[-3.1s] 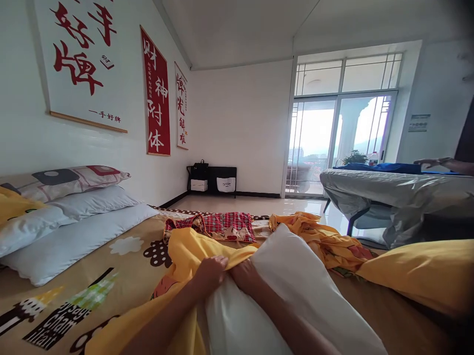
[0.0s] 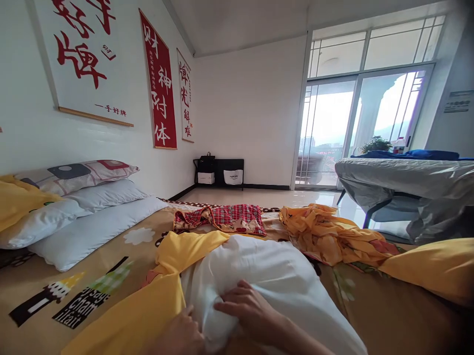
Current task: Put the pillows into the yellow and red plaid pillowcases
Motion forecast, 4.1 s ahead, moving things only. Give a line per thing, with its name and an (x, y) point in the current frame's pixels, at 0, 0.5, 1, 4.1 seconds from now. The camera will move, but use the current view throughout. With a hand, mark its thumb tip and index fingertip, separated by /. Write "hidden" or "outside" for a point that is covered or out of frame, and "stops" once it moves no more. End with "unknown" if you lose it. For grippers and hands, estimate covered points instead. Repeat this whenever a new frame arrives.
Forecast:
white pillow: (267, 291) hidden hidden (253, 316)
yellow pillowcase with rabbit and carrot print: (156, 296) (172, 323) (173, 315) (238, 247)
left hand: (213, 347)/outside (235, 271)/(228, 289) (205, 271)/(203, 289) (179, 272)/(180, 273)

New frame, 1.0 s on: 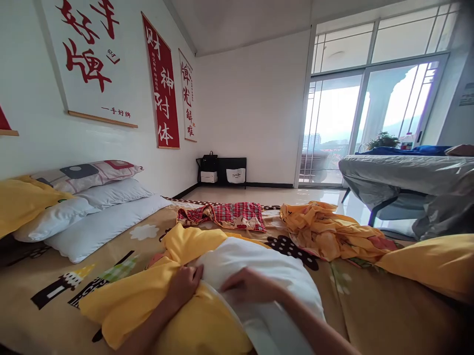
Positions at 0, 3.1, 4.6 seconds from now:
white pillow: hidden (248, 304) (238, 284)
yellow pillowcase with rabbit and carrot print: (174, 301) (235, 241) (238, 240)
left hand: (205, 263)/(203, 281) (180, 264)/(181, 265) (213, 223)/(209, 225)

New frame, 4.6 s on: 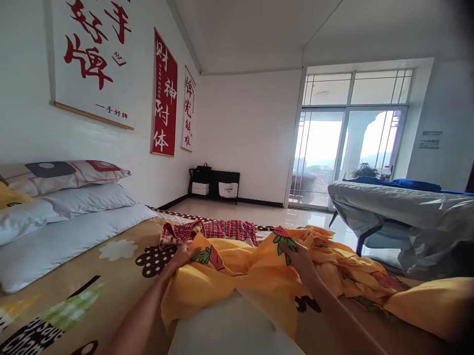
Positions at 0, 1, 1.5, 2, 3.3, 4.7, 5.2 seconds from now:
white pillow: (233, 330) (233, 330) outside outside outside outside outside
yellow pillowcase with rabbit and carrot print: (233, 271) (229, 285) (229, 285) (229, 285) (229, 292) (239, 303) (240, 308)

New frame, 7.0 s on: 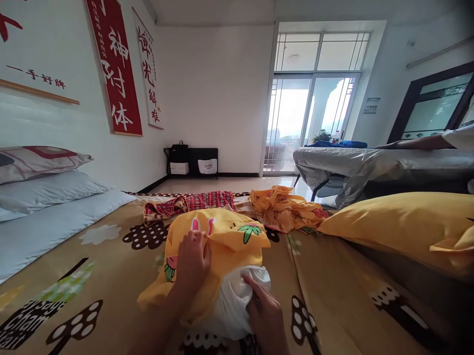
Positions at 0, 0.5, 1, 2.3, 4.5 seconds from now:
white pillow: (236, 301) (234, 305) (222, 303) (239, 244) hidden
yellow pillowcase with rabbit and carrot print: (209, 254) (210, 251) (208, 248) (192, 227) (138, 258)
left hand: (207, 245)/(208, 248) (231, 268)/(240, 256) (234, 262)/(230, 240) (225, 235)/(222, 238) unknown
right hand: (253, 300)/(242, 280) (257, 295)/(250, 283) (234, 289)/(220, 267) (213, 259)/(209, 244) (222, 170)/(220, 163)

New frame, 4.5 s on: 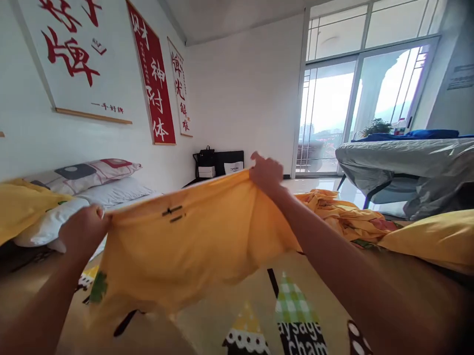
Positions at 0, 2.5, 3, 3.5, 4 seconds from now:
white pillow: hidden (239, 252) (242, 250) (249, 261) (238, 252)
yellow pillowcase with rabbit and carrot print: (193, 251) (245, 320) (255, 316) (256, 319) (265, 295)
right hand: (256, 173)/(253, 166) (297, 275)/(283, 253) (286, 196)/(284, 178) (307, 258)/(304, 252) (297, 218)/(291, 210)

